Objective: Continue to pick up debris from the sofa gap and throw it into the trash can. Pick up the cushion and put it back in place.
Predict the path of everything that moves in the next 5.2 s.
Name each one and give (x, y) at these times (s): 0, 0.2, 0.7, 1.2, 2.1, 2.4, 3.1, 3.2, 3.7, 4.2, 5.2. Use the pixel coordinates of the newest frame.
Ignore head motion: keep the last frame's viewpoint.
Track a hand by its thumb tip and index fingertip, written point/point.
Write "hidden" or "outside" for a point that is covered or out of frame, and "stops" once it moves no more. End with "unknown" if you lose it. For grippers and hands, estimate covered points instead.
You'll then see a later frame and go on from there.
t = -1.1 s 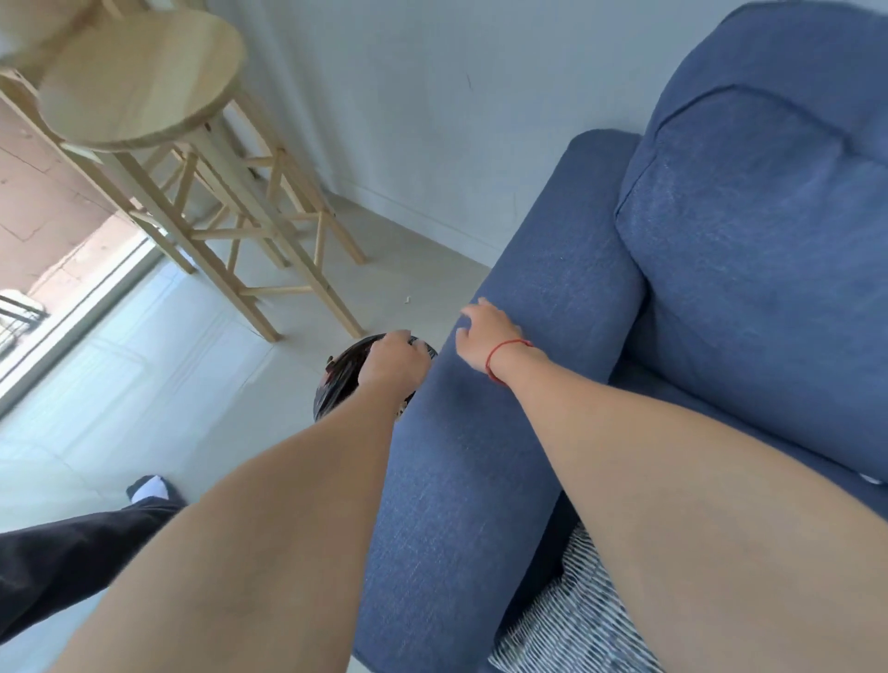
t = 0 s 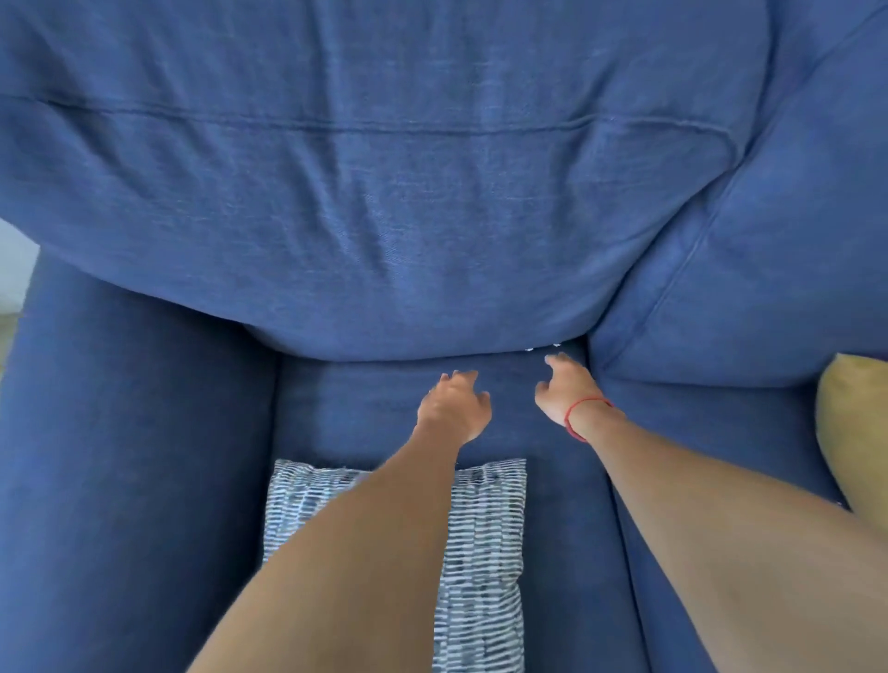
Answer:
blue and white striped cushion: (451, 576) (451, 576) (451, 576) (451, 576) (451, 576) (451, 576) (451, 576) (451, 576) (451, 576) (451, 576) (426, 377)
small white paper scrap: (530, 348) hidden hidden hidden (231, 367) outside outside hidden hidden hidden hidden
white paper scraps: (556, 346) (556, 346) hidden hidden (310, 342) (105, 367) outside outside hidden hidden hidden
left hand: (482, 390)/(472, 372) (519, 373)/(512, 348) (536, 380)/(526, 340) (533, 373)/(528, 344) (247, 370)/(245, 387) (12, 413)/(16, 415) outside outside outside (225, 470)/(220, 438) (317, 357)/(278, 359)
right hand: (546, 384)/(548, 365) (568, 382)/(562, 349) (564, 378)/(551, 338) (563, 385)/(557, 337) (316, 345)/(304, 345) (105, 372)/(103, 379) outside outside outside (274, 448)/(292, 420) (440, 344)/(502, 342)

